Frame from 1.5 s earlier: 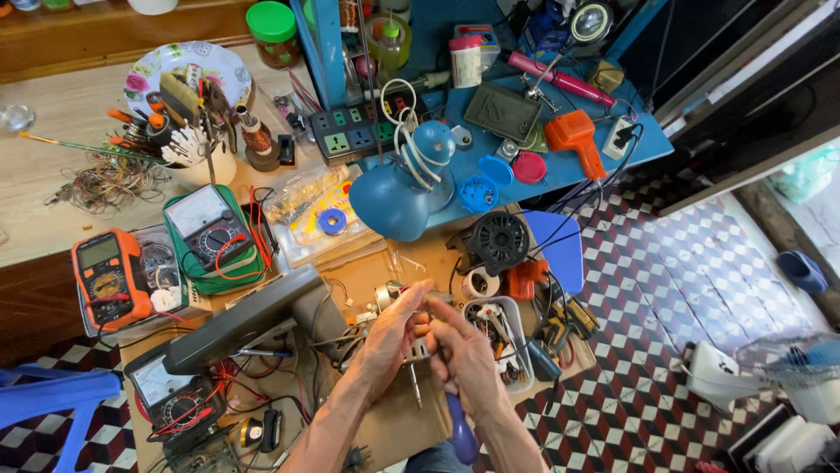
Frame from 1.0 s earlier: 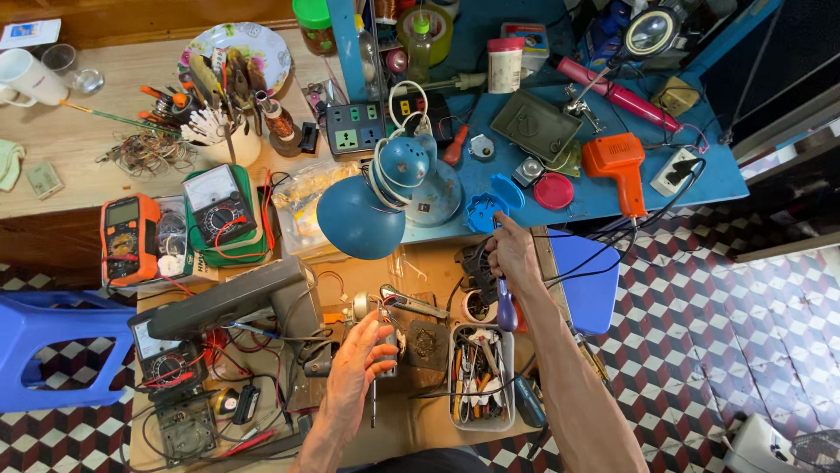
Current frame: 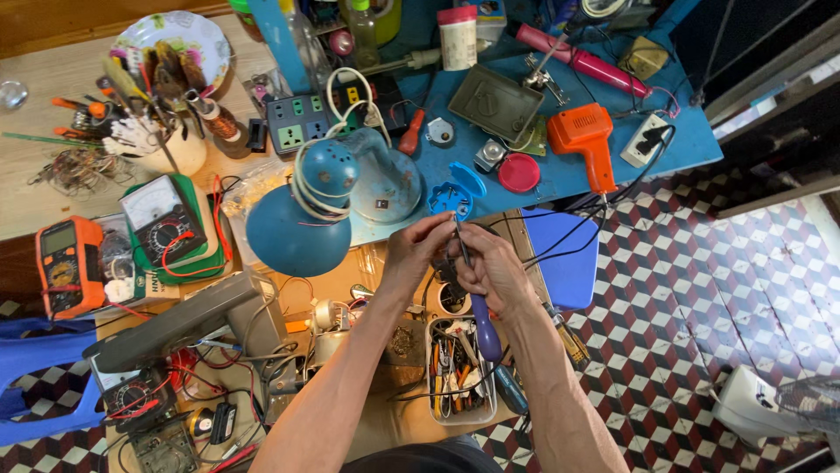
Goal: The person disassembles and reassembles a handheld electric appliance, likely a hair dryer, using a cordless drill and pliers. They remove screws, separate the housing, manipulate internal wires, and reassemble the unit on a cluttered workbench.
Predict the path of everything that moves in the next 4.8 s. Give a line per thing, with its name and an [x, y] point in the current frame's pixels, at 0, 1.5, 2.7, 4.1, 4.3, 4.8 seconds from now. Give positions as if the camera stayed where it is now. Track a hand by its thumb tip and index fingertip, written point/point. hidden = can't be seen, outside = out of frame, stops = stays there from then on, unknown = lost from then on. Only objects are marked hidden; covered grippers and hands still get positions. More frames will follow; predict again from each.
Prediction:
purple-handled screwdriver: [482, 318] [481, 382] stops
yellow and black cordless drill: [570, 342] [558, 353] outside outside outside outside
left hand: [447, 224]/[451, 217] [332, 371]/[325, 342] [338, 397]/[378, 351] stops
right hand: [464, 232]/[446, 222] [528, 357]/[536, 354] outside outside outside outside

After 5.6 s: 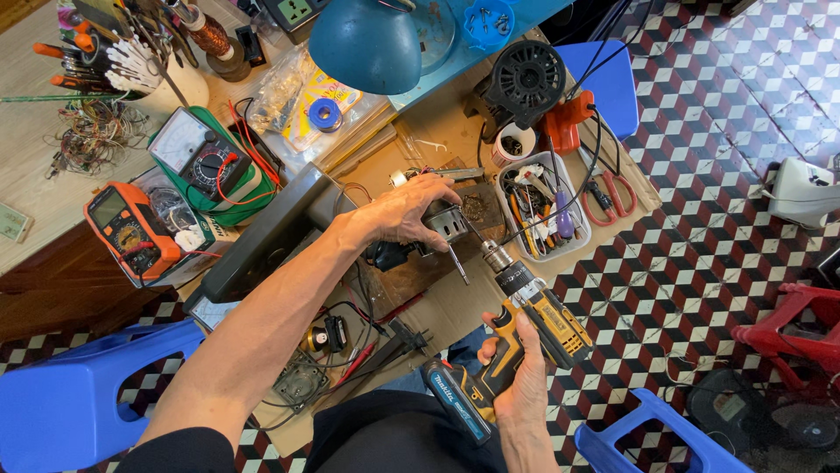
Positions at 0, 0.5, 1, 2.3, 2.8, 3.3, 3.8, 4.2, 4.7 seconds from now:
yellow and black cordless drill: [525, 331] [524, 330] [522, 331] [508, 330] [517, 325] [519, 324] [520, 326] [520, 328] [522, 332]
left hand: [442, 250]/[455, 202] [443, 249]/[457, 201] [442, 249]/[455, 200] [445, 247]/[458, 197] [447, 242]/[459, 195] [445, 242]/[457, 191] [452, 208]/[457, 192] [453, 190]/[451, 188] [453, 196]/[452, 192]

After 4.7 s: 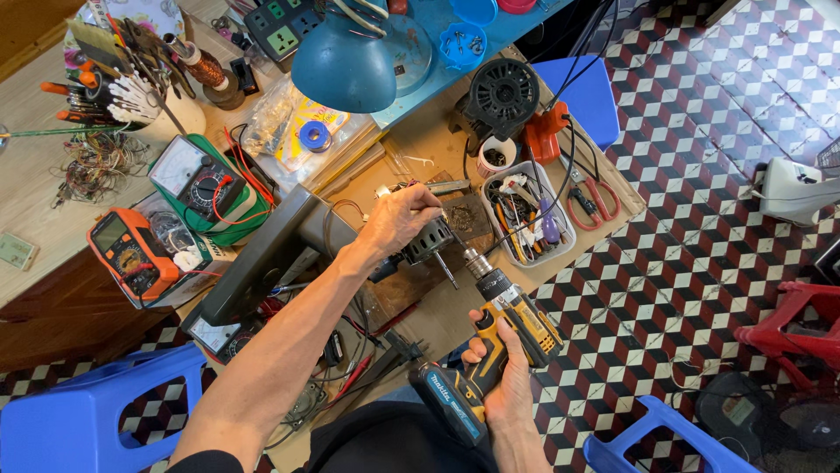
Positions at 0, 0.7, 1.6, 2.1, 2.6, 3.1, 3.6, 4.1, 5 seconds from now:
yellow and black cordless drill: [508, 339] [555, 362] [654, 379] [655, 236] [621, 201] [586, 183] [584, 163] stops
left hand: [437, 212]/[436, 208] [443, 219]/[446, 222] [495, 241]/[493, 235] [413, 247]/[415, 238] [460, 238]/[458, 232] [487, 200]/[485, 192] [480, 171]/[460, 132] [458, 170]/[425, 122] [403, 181]/[407, 174]
right hand: [503, 323]/[493, 308] [550, 355]/[540, 340] [645, 366]/[635, 350] [653, 225]/[642, 220] [618, 191]/[599, 191] [570, 189]/[570, 192] [496, 159]/[484, 165] [465, 162]/[458, 165] [411, 178]/[407, 167]

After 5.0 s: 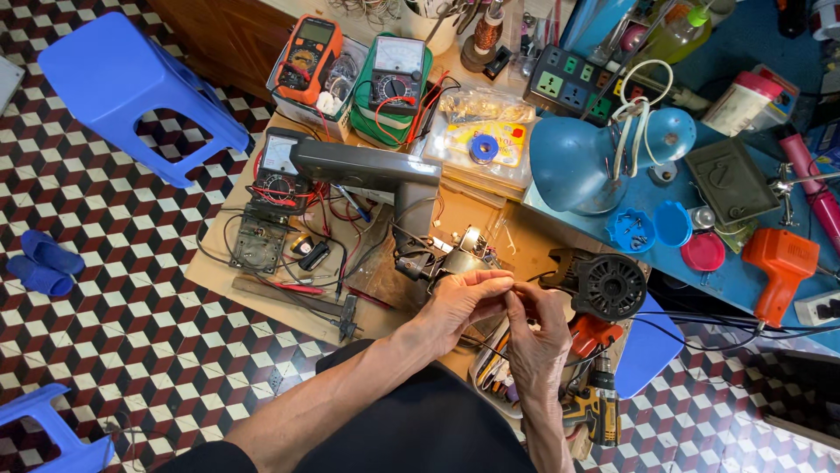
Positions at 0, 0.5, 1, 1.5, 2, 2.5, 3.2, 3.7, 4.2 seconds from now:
left hand: [500, 282]/[507, 280] [494, 282]/[504, 284] [496, 287]/[505, 287] [492, 294]/[498, 288] [487, 286]/[499, 292] [488, 291]/[495, 297] [499, 294]/[509, 290] [512, 294]/[524, 298] [519, 318]/[534, 313]
right hand: [510, 294]/[517, 285] [513, 296]/[519, 291] [510, 297]/[515, 293] [504, 305]/[511, 301] [506, 301]/[514, 296] [502, 305]/[510, 299] [511, 304]/[503, 301] [529, 307]/[515, 300] [537, 326]/[523, 323]

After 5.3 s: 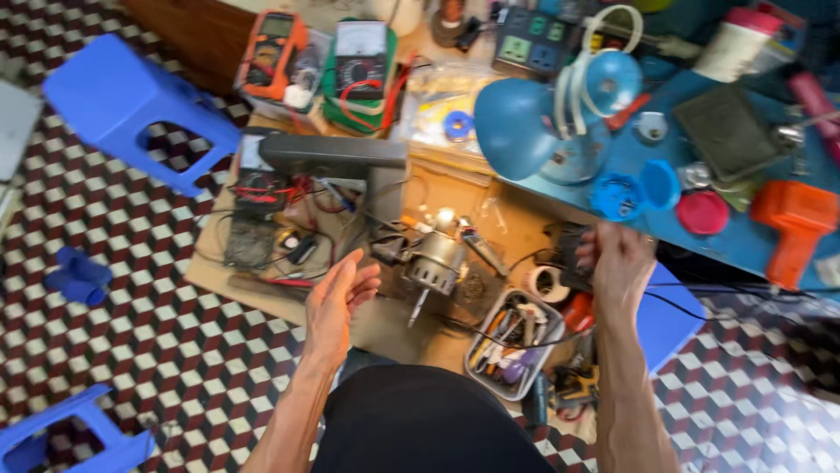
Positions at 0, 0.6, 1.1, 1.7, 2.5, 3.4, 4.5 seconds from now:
yellow and black cordless drill: [577, 382] [577, 382] [577, 382] [577, 382] [577, 382] [577, 382] [598, 389]
fan motor with grey stand: [385, 197] [385, 198] [381, 201] [369, 202] [401, 194] [442, 193] [447, 198]
left hand: [348, 269]/[357, 254] [383, 219]/[396, 219] [404, 235]/[416, 238] [382, 246]/[398, 245] [442, 202]/[441, 220] [490, 193]/[447, 216] [441, 268]/[438, 243]
right hand: [596, 228]/[585, 229] [452, 273]/[483, 272] [437, 280]/[481, 271] [466, 274]/[466, 267] [482, 267]/[443, 285] [483, 302]/[459, 301] [567, 368]/[570, 381]

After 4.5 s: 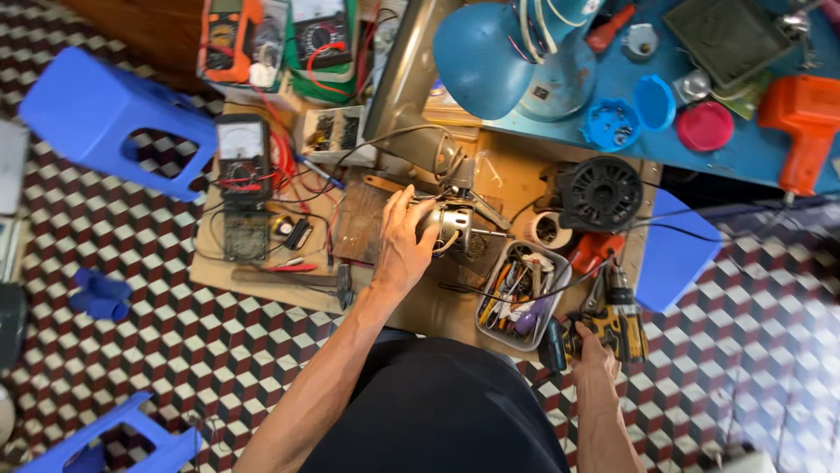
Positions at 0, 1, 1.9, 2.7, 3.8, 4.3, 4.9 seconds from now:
yellow and black cordless drill: [613, 326] [757, 399] [574, 239] [574, 244] [579, 247] [575, 248] [574, 241]
left hand: [433, 227]/[426, 201] [462, 243]/[430, 203] [430, 211]/[436, 208] stops
right hand: [579, 311]/[585, 323] [748, 396]/[720, 372] [560, 249]/[554, 234] [557, 253]/[552, 239] [552, 257]/[548, 243] [556, 257]/[542, 248] [549, 255]/[539, 260]

